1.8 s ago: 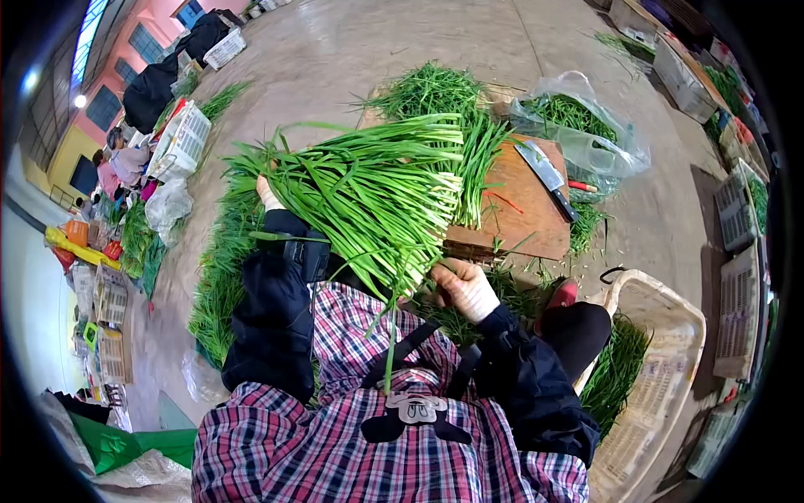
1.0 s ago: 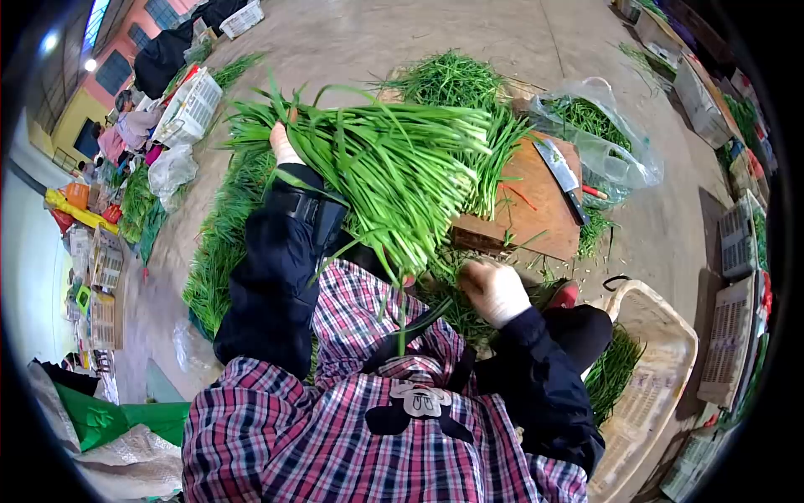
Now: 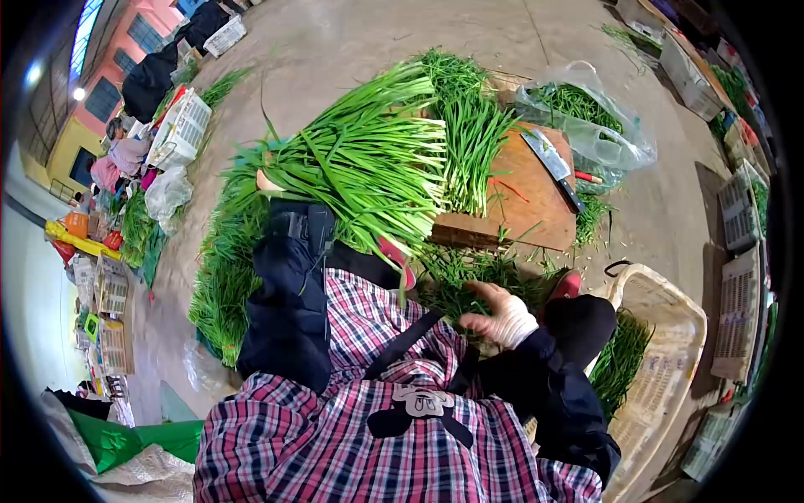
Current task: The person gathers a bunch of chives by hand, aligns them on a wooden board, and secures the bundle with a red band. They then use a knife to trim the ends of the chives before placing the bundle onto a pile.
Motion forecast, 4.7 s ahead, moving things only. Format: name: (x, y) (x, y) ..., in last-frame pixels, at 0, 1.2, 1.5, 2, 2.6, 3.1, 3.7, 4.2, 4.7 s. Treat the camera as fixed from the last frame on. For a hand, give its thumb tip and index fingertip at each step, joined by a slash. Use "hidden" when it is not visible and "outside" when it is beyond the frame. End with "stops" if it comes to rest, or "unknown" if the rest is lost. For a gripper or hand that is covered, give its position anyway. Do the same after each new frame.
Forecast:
bunch of green chives: (358, 157) (368, 173) (372, 180) (371, 180) (374, 179) (379, 187) (369, 186) (360, 184) (369, 187)
left hand: (265, 152)/(293, 135) (270, 161)/(293, 144) (277, 162)/(299, 149) (277, 165)/(301, 150) (284, 164)/(299, 152) (275, 163)/(295, 151) stops
right hand: (462, 319)/(473, 282) (447, 241)/(442, 236) (466, 324)/(455, 324) (433, 274)/(429, 260) (482, 311)/(482, 293) (441, 254)/(432, 261) (475, 293)/(460, 308) (483, 260)/(487, 250) (443, 239)/(444, 238)

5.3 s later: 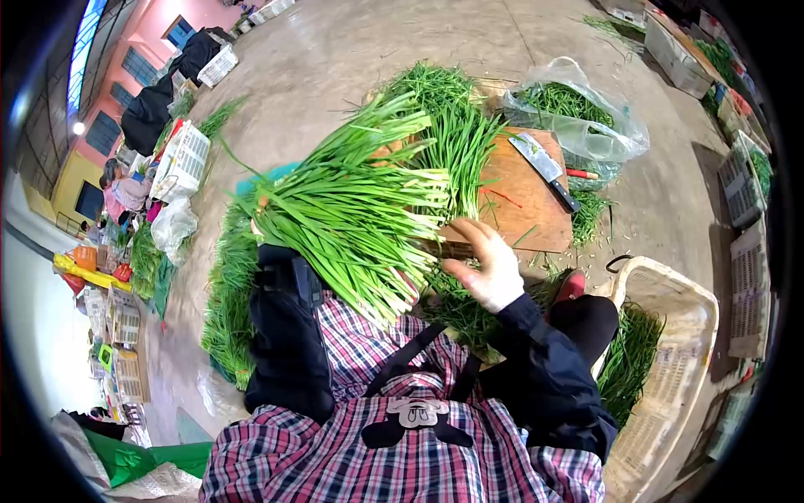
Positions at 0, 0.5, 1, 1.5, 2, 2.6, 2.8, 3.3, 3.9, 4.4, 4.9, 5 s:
bunch of green chives: (354, 207) (349, 210) (367, 201) (371, 187) (373, 160) (376, 166) (386, 165) (378, 184) (370, 194) (378, 201) (375, 211) (376, 210)
left hand: (257, 191)/(283, 174) (256, 194)/(269, 185) (302, 160)/(321, 165) (302, 138)/(311, 145) (286, 142)/(302, 133) (281, 156)/(304, 138) (289, 165)/(306, 148) (285, 180)/(311, 161) (281, 185)/(302, 168) (282, 185)/(307, 175) stops
right hand: (449, 265)/(460, 222) (479, 275)/(476, 274) (419, 267)/(429, 249) (481, 311)/(485, 313) (449, 306)/(449, 284) (458, 331)/(457, 335) (443, 309)/(440, 288) (470, 310)/(465, 306) (470, 341)/(470, 340) (452, 223)/(451, 189) (504, 258)/(504, 251) (497, 250)/(499, 236)

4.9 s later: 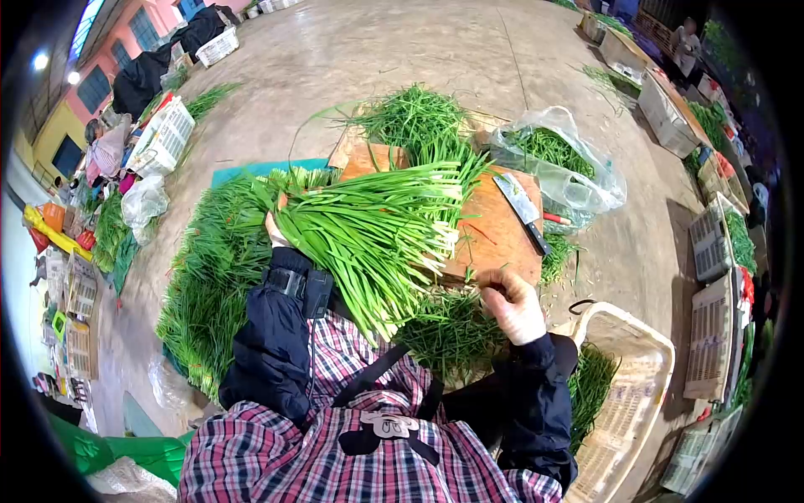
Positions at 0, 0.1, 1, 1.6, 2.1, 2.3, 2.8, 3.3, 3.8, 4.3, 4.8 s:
left hand: (277, 192)/(303, 186) (279, 191)/(304, 186) (270, 193)/(288, 185) (277, 189)/(300, 186) (265, 195)/(288, 184) (266, 190)/(287, 184) (268, 195)/(288, 187) (277, 195)/(295, 188) stops
right hand: (483, 292)/(483, 285) (478, 284)/(480, 271) (432, 306)/(438, 294) (426, 288)/(423, 280) (466, 306)/(466, 292) (431, 274)/(423, 271) (463, 307)/(464, 290) (430, 274)/(422, 266) (471, 311)/(476, 292) (436, 265)/(443, 262) (477, 308)/(480, 296)

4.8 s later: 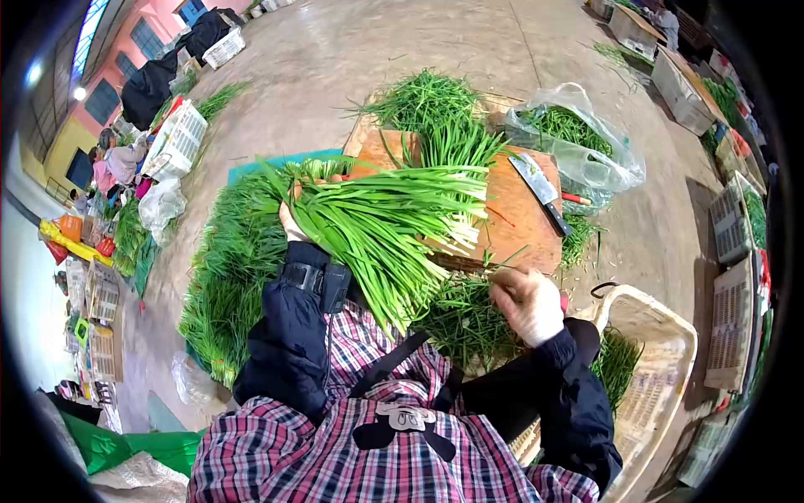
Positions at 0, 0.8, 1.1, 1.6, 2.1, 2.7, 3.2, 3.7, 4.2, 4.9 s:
bunch of green chives: (377, 226) (374, 228) (373, 233) (374, 232) (376, 239) (379, 238) (382, 244) (371, 237) (373, 248) (381, 249)
left hand: (291, 183)/(309, 181) (286, 188)/(308, 184) (289, 187)/(309, 184) (282, 185)/(302, 183) (297, 192)/(325, 185) (303, 191)/(323, 188) (306, 195)/(323, 192) (287, 195)/(307, 186) (287, 216)/(311, 193) (304, 203)/(320, 190)
right hand: (494, 293)/(496, 280) (511, 323)/(515, 305) (482, 241)/(478, 229) (524, 300)/(518, 286) (470, 265)/(475, 251) (484, 248)/(501, 218) (463, 239)/(470, 223) (519, 306)/(524, 281) (454, 261)/(458, 246) (493, 266)/(495, 257)

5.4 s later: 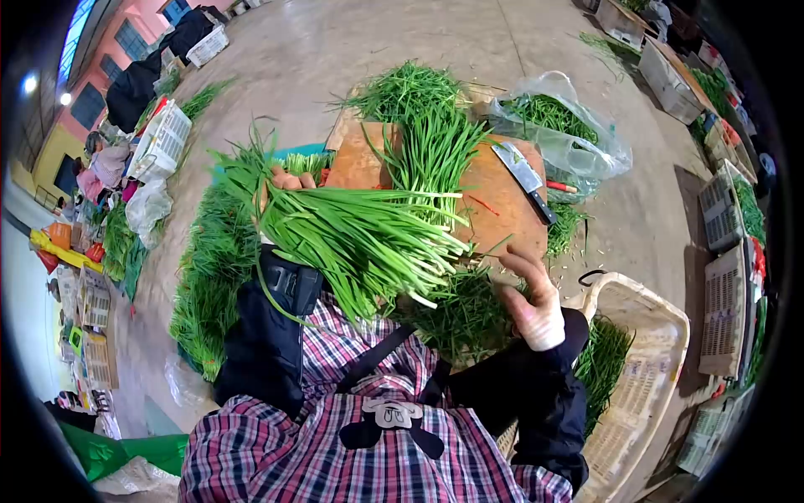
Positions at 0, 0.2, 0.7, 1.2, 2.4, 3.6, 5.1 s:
bunch of green chives: (345, 233) (346, 236) (333, 232) (338, 240) (333, 200) (250, 177) (460, 194)
left hand: (259, 186)/(274, 172) (261, 183)/(277, 167) (255, 189)/(262, 184) (249, 186)/(267, 164) (303, 181)/(357, 171) (181, 149)/(193, 149) (502, 186)/(474, 149)
right hand: (502, 296)/(505, 264) (465, 277)/(470, 247) (514, 303)/(512, 289) (443, 266)/(436, 253) (395, 243)/(399, 225) (508, 210)/(508, 209) (424, 200)/(454, 174)

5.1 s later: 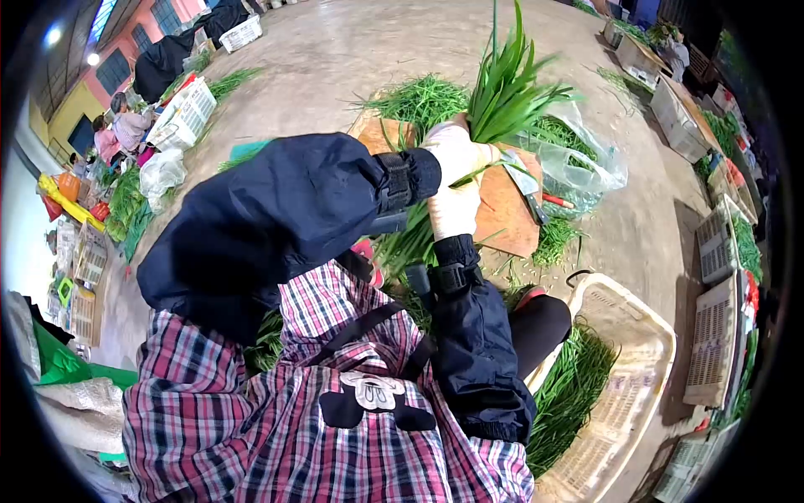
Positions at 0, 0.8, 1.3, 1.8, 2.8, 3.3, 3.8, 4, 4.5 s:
bunch of green chives: (459, 163) (454, 147) (414, 162) (350, 170) (326, 165) (326, 167) (332, 167) (334, 172) (334, 155)
left hand: (493, 154)/(474, 128) (449, 188)/(470, 170) (427, 172)/(445, 161) (317, 99)/(340, 110) (288, 107)/(304, 116) (275, 111)/(290, 115) (282, 109)/(299, 113) (286, 114)/(300, 116) (282, 98)/(302, 104)
right hand: (428, 166)/(456, 151) (441, 193)/(436, 168) (423, 198)/(415, 179) (484, 247)/(479, 250) (420, 233)/(422, 224) (445, 294)/(447, 286) (401, 232)/(402, 218) (422, 213)/(417, 213) (468, 282)/(469, 275)

